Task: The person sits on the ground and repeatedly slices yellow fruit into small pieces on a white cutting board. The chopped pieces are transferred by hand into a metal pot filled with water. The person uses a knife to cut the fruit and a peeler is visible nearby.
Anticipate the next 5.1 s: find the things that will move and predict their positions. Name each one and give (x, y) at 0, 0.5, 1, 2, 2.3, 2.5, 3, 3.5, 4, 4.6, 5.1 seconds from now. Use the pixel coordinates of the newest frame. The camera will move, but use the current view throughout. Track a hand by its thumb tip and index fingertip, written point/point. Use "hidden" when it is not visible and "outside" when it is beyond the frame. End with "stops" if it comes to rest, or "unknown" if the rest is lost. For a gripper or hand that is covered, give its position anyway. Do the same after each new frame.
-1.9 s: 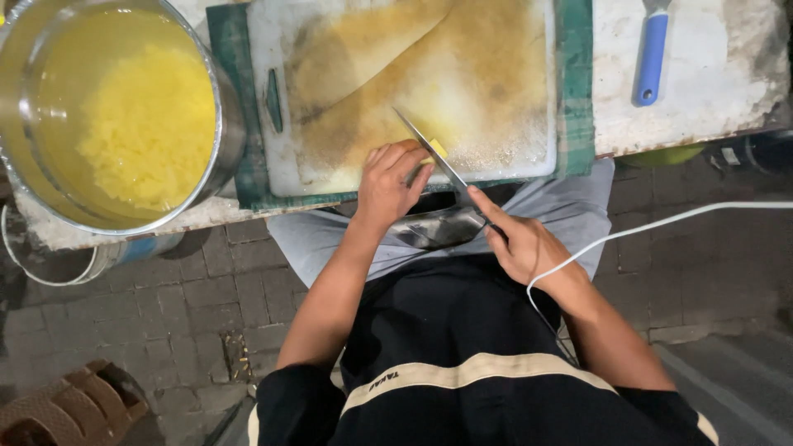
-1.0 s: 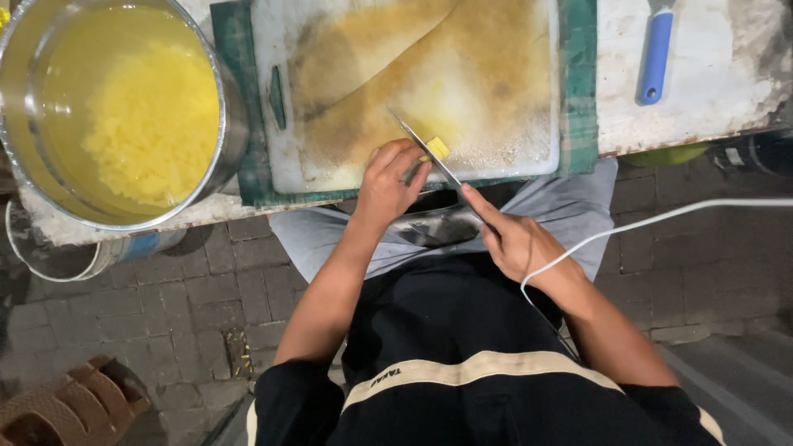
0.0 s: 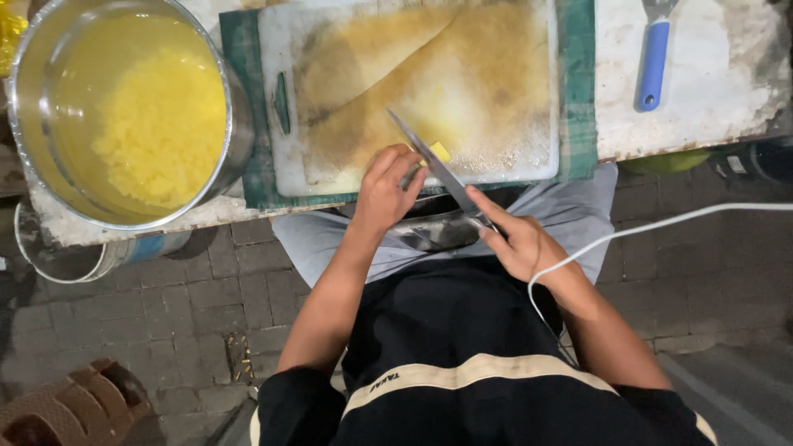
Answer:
chef's knife with black handle: (451, 183) (481, 201) (447, 190) (218, 170) (288, 161) (435, 90) (523, 137) (524, 143) (525, 146) (513, 154) (511, 151)
yellow fruit piece: (436, 154) (435, 154) (430, 146) (114, 115) hidden hidden hidden hidden hidden hidden hidden
left hand: (424, 164)/(420, 158) (426, 164)/(441, 135) (431, 162)/(424, 130) (181, 146)/(152, 88) unknown
right hand: (485, 229)/(467, 185) (503, 242)/(497, 198) (465, 232)/(463, 186) (266, 195)/(217, 133) (343, 207)/(308, 128) (474, 149)/(459, 63) (546, 183)/(547, 116) (545, 190)/(549, 124) (544, 195)/(550, 129) (527, 202)/(535, 141) (521, 205)/(533, 140)

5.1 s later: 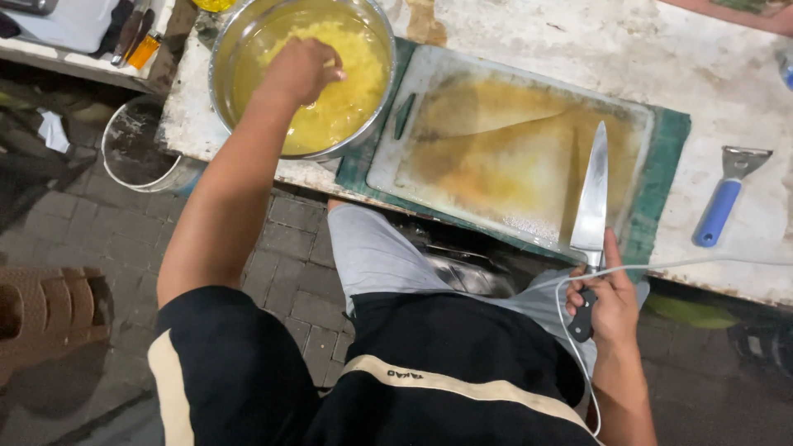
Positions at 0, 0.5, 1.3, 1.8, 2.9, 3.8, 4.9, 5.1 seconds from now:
chef's knife with black handle: (589, 232) (601, 236) (596, 206) (557, 236) (562, 233) (553, 233) (550, 240) (549, 241)
yellow fruit piece: (330, 69) (323, 89) (507, 158) (530, 200) (533, 199) stops
left hand: (347, 72)/(336, 72) (331, 95)/(336, 92) (500, 163)/(507, 145) (529, 212)/(532, 198) (527, 211)/(533, 206) stops
right hand: (580, 279)/(610, 230) (591, 286)/(626, 236) (560, 267)/(605, 219) (561, 295)/(565, 256) (575, 295)/(571, 248) (567, 296)/(566, 250) (564, 301)/(561, 256) (563, 302)/(559, 255)

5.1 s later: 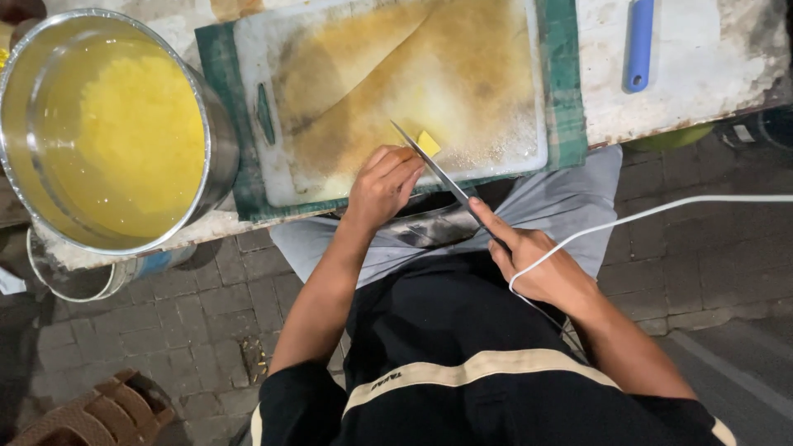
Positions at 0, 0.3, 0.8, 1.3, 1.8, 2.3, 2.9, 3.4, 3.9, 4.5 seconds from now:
chef's knife with black handle: (456, 191) (452, 190) (484, 182) (466, 189) (464, 187) (455, 188) (449, 179) (451, 188) stops
yellow fruit piece: (426, 145) (426, 145) (426, 154) (420, 153) stops
left hand: (423, 165)/(425, 164) (422, 165)/(425, 163) (417, 168)/(438, 143) (431, 163)/(418, 143) (427, 172)/(411, 149) (422, 164)/(421, 166) (419, 161)/(421, 165) (416, 165)/(415, 162) (416, 164)/(418, 161) (411, 167)/(413, 166)
right hand: (496, 249)/(473, 200) (492, 246)/(469, 199) (517, 244)/(503, 194) (501, 248)/(481, 201) (504, 248)/(484, 200) (498, 249)/(476, 204) (491, 237)/(465, 193) (498, 249)/(472, 203) (487, 236)/(460, 190) (490, 242)/(461, 198)

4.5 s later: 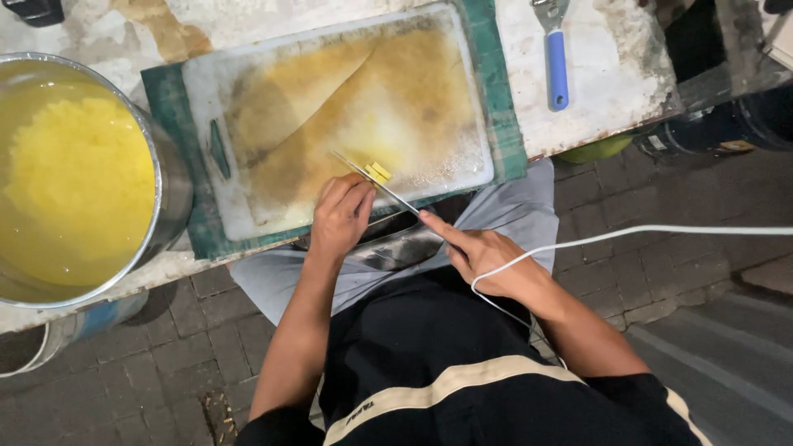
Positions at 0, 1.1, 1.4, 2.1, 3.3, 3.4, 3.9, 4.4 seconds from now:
chef's knife with black handle: (406, 206) (398, 206) (396, 204) (438, 202) (379, 199) (364, 193) (225, 187) (111, 206)
yellow fruit piece: (377, 173) (375, 175) (374, 174) (373, 180) (346, 157) (326, 153) (144, 154) (11, 172)
left hand: (372, 189)/(374, 188) (364, 190)/(366, 189) (363, 188)/(366, 189) (363, 184)/(376, 164) (348, 182)/(329, 156) (327, 182)/(306, 160) (175, 203)/(131, 178) (121, 205)/(54, 154)
right hand: (453, 252)/(422, 213) (446, 253)/(415, 212) (442, 248)/(412, 210) (464, 239)/(453, 196) (409, 231)/(392, 184) (397, 225)/(379, 175) (279, 219)/(235, 161) (170, 231)/(109, 170)

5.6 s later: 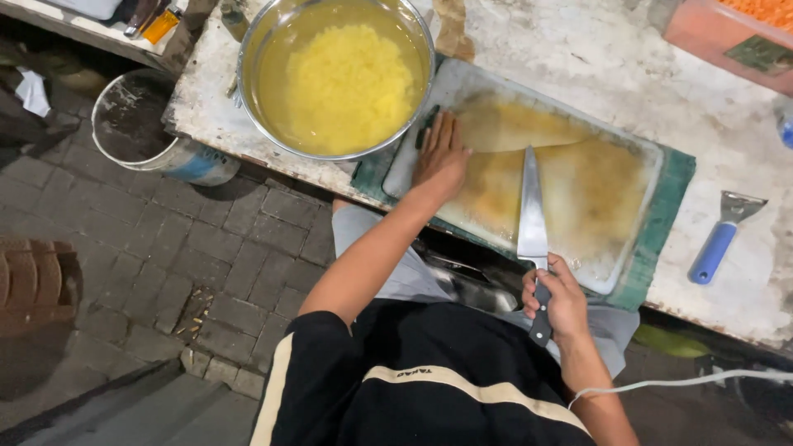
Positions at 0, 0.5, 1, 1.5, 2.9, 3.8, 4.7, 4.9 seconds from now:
chef's knife with black handle: (533, 242) (507, 238) (481, 235) (453, 200) (621, 247) (588, 262) (579, 250) (579, 243)
yellow fruit piece: hidden hidden hidden hidden (381, 57) (554, 226) stops
left hand: (469, 151)/(456, 122) (519, 194)/(507, 161) (507, 182)/(500, 148) (341, 16)/outside (393, 63)/(390, 49) (545, 230)/(547, 234) stops
right hand: (539, 272)/(535, 257) (497, 267)/(498, 251) (473, 259)/(474, 243) (477, 253)/(478, 221) (606, 278)/(626, 263) (576, 308)/(578, 271) (565, 312)/(568, 269) (569, 308)/(570, 265)

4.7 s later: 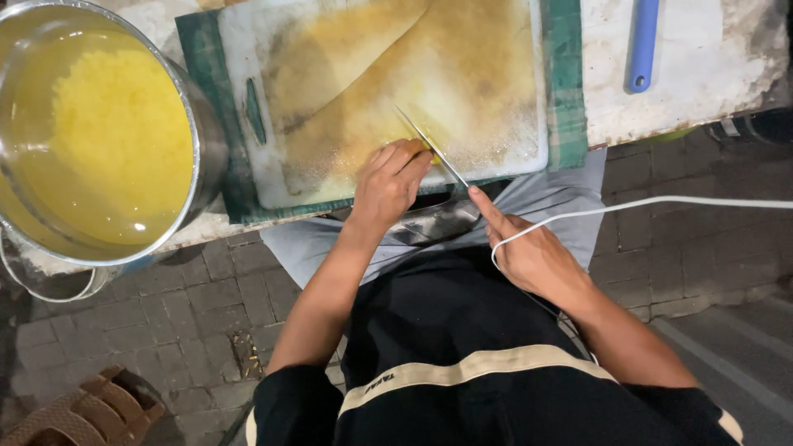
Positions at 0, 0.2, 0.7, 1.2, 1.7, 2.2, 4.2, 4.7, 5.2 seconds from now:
chef's knife with black handle: (460, 178) (453, 172) (453, 172) (458, 186) (452, 176) (461, 193) (594, 50) stops
yellow fruit piece: (432, 155) (432, 154) (432, 154) (431, 152) (432, 152) (432, 154) (416, 149) stops
left hand: (430, 162)/(433, 157) (428, 160)/(433, 156) (425, 163)/(430, 160) (425, 161)/(429, 162) (424, 161)/(429, 162) (425, 163)/(425, 161) (424, 163)/(411, 140) stops
right hand: (493, 235)/(472, 189) (493, 231)/(472, 185) (485, 219)/(464, 172) (499, 239)/(477, 194) (487, 222)/(462, 176) (500, 235)/(473, 193) (651, 408)/(661, 439) (712, 440)/outside outside

